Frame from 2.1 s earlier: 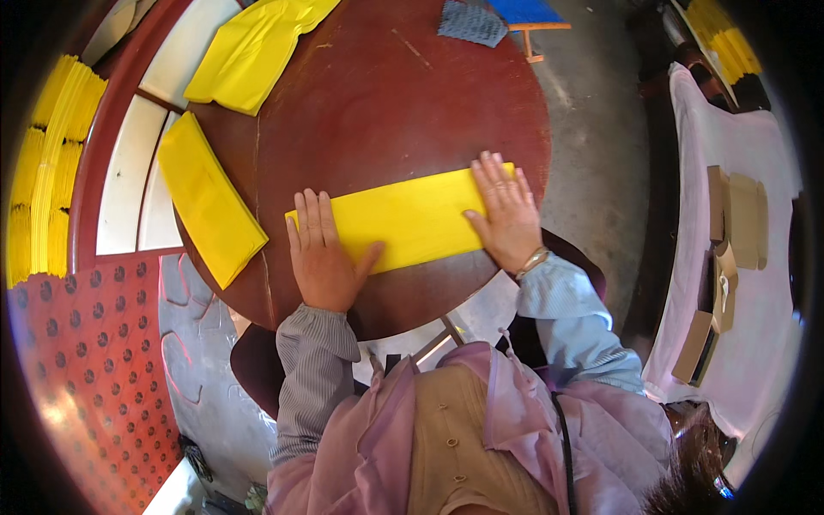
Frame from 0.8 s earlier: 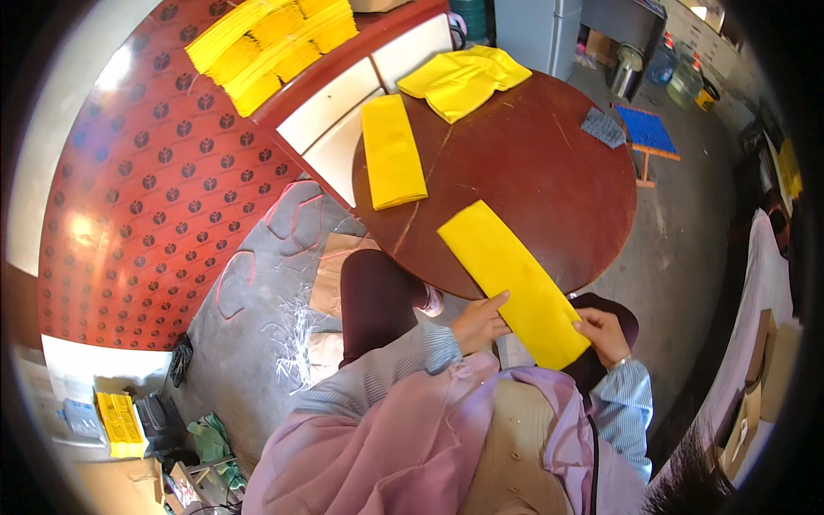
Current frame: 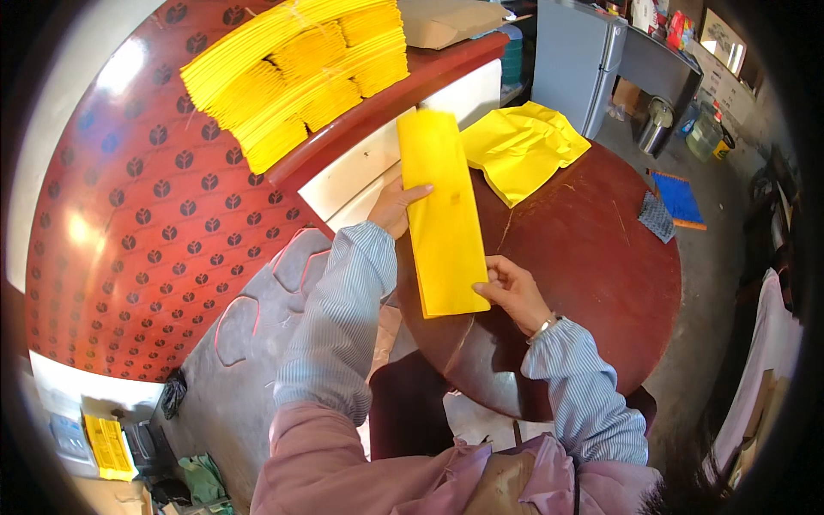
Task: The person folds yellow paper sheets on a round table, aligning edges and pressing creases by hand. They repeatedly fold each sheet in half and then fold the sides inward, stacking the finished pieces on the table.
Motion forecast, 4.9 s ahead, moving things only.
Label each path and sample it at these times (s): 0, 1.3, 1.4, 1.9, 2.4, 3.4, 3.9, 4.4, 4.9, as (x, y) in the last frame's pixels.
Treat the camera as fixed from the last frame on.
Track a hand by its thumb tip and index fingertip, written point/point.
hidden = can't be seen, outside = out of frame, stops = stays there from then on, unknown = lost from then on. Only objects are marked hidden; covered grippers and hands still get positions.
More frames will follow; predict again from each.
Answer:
folded yellow paper strip: (443, 215) (442, 239) stops
left hand: (430, 188)/(432, 173) (456, 209)/(447, 182) (457, 210)/(448, 182) (461, 195)/(446, 168) (452, 194)/(441, 164) (482, 175)/(458, 153) (516, 178)/(509, 157) (511, 183)/(509, 165) (505, 202)/(514, 181)
right hand: (474, 288)/(473, 269) (469, 295)/(475, 269) (469, 296)/(478, 266) (426, 322)/(419, 288) (428, 340)/(425, 302) (550, 189)/(553, 179) (537, 173)/(534, 165) (551, 153)/(544, 153) (559, 150)/(564, 154)

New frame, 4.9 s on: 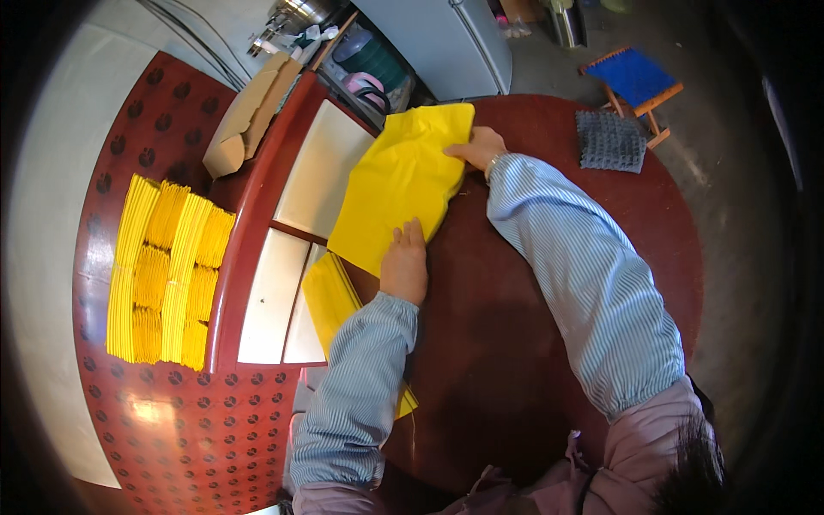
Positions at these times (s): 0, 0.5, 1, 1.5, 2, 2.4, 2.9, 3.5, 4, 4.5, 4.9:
wide wrinkled yellow paper sheets: (402, 183) (556, 312) (566, 345) (563, 353) (563, 353) (563, 353) (563, 353) (563, 353) (576, 346) (581, 347) (590, 367)
left hand: (413, 254)/(411, 223) (512, 409)/(536, 380) (591, 364)/(567, 316) (603, 369)/(585, 315) (549, 396)/(502, 351) (606, 339)/(577, 293) (564, 347)/(532, 302) (556, 345)/(523, 301) (540, 343)/(511, 301) (522, 345)/(499, 302) (546, 382)/(539, 324)
right hand: (442, 145)/(458, 138) (631, 328)/(634, 294) (631, 380)/(648, 347) (571, 384)/(570, 341) (589, 337)/(586, 291) (593, 331)/(588, 288) (551, 332)/(546, 286) (613, 301)/(622, 249) (621, 314)/(629, 284) (628, 330)/(636, 307) (625, 320)/(631, 287)

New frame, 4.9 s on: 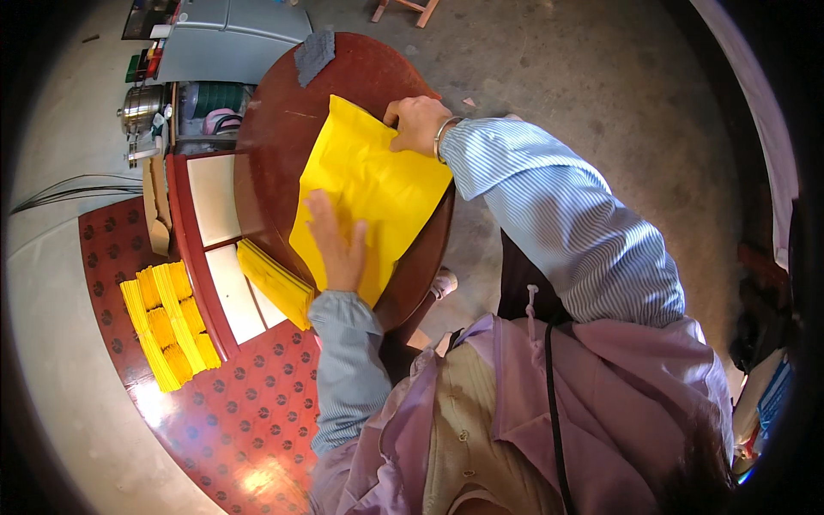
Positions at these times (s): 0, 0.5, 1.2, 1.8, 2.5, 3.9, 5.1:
wide wrinkled yellow paper sheets: (368, 196) (345, 221) (352, 205) (356, 201) (374, 198) (373, 194) (364, 201)
left hand: (370, 224)/(327, 193) (423, 227)/(364, 195) (434, 230)/(377, 191) (394, 229)/(362, 197) unknown
right hand: (393, 146)/(390, 122) (349, 128)/(352, 126) (365, 147)/(386, 141) (400, 132)/(408, 118) (406, 129)/(407, 113) (344, 116)/(334, 117) (425, 136)/(418, 103)

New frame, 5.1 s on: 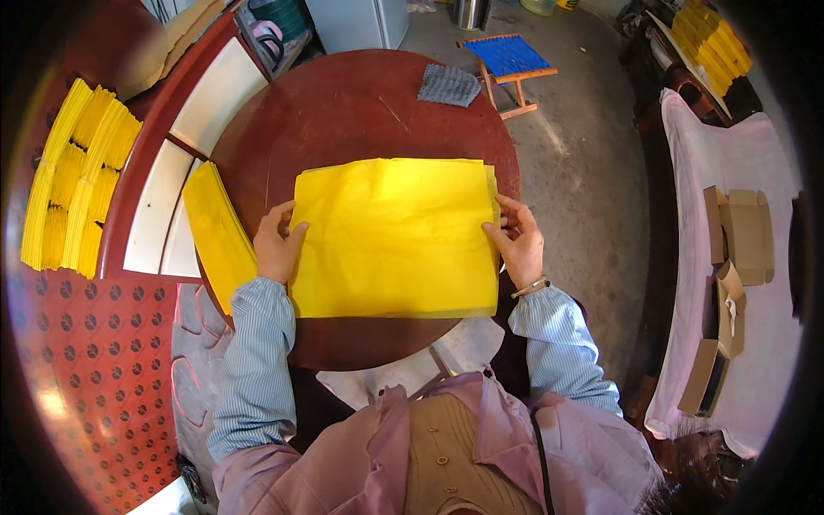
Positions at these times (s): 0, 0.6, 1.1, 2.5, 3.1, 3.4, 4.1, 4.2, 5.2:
left hand: (305, 226)/(293, 205) (287, 223)/(286, 216) (283, 222)/(282, 214) (414, 256)/(369, 216) (387, 260)/(362, 219) (387, 301)/(413, 264) (463, 298)/(472, 268) (464, 294)/(471, 265) (456, 282)/(459, 260)
right hand: (484, 227)/(497, 201) (484, 212)/(488, 191) (482, 204)/(487, 185) (457, 232)/(451, 198) (473, 228)/(472, 192) (510, 281)/(505, 268) (485, 281)/(474, 278) (478, 281)/(469, 278) (461, 279)/(456, 275)

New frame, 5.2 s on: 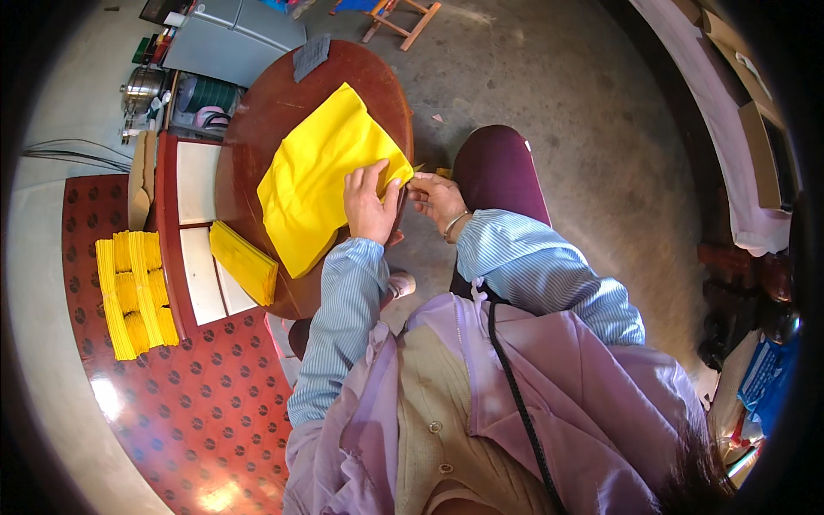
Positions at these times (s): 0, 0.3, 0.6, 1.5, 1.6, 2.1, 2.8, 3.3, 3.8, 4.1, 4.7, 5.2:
wide wrinkled yellow paper sheets: (330, 174) (329, 175) (329, 175) (323, 178) (328, 178) (325, 184) (320, 188) stops
left hand: (394, 181)/(384, 163) (393, 180)/(385, 163) (394, 182)/(385, 164) (333, 193)/(298, 173) (347, 193)/(312, 172) (343, 206)/(313, 179) (373, 192)/(345, 162) (380, 206)/(353, 169) (376, 206)/(352, 170) (355, 210)/(343, 181) (321, 253)/(321, 232) (353, 221)/(358, 203)
right hand: (413, 178)/(409, 177) (409, 179)/(407, 177) (411, 177)/(408, 175) (351, 178)/(326, 149) (358, 181)/(337, 149) (357, 196)/(339, 160) (350, 115)/(333, 102) (311, 66)/(301, 50) (302, 66)/(297, 54) (375, 103)/(381, 96) (343, 53)/(335, 44) (395, 155)/(378, 159)

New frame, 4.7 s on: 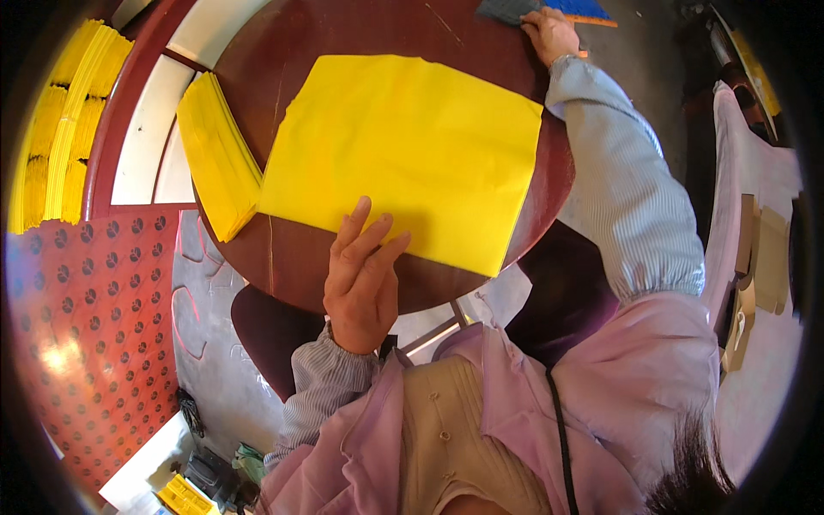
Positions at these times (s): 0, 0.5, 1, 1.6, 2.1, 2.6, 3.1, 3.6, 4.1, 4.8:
wide wrinkled yellow paper sheets: (404, 154) (405, 152) (404, 148) (404, 156) (397, 152) (392, 150) (402, 155) (404, 152) (414, 136) (413, 136)
left hand: (378, 260)/(403, 239) (445, 248)/(474, 239) (444, 239)/(469, 226) (453, 248)/(480, 224) (403, 217)/(392, 172) (440, 240)/(461, 216) (443, 244)/(466, 228) (451, 251)/(469, 238) (465, 240)/(473, 226) (469, 223)/(465, 217)
right hand: (521, 28)/(522, 13) (535, 214)/(521, 205) (508, 259)/(485, 244) (508, 259)/(484, 240) (499, 260)/(485, 238) (498, 255)/(483, 236) (502, 257)/(494, 246) (499, 250)/(493, 241) (500, 232)/(501, 223) (501, 242)/(505, 233)

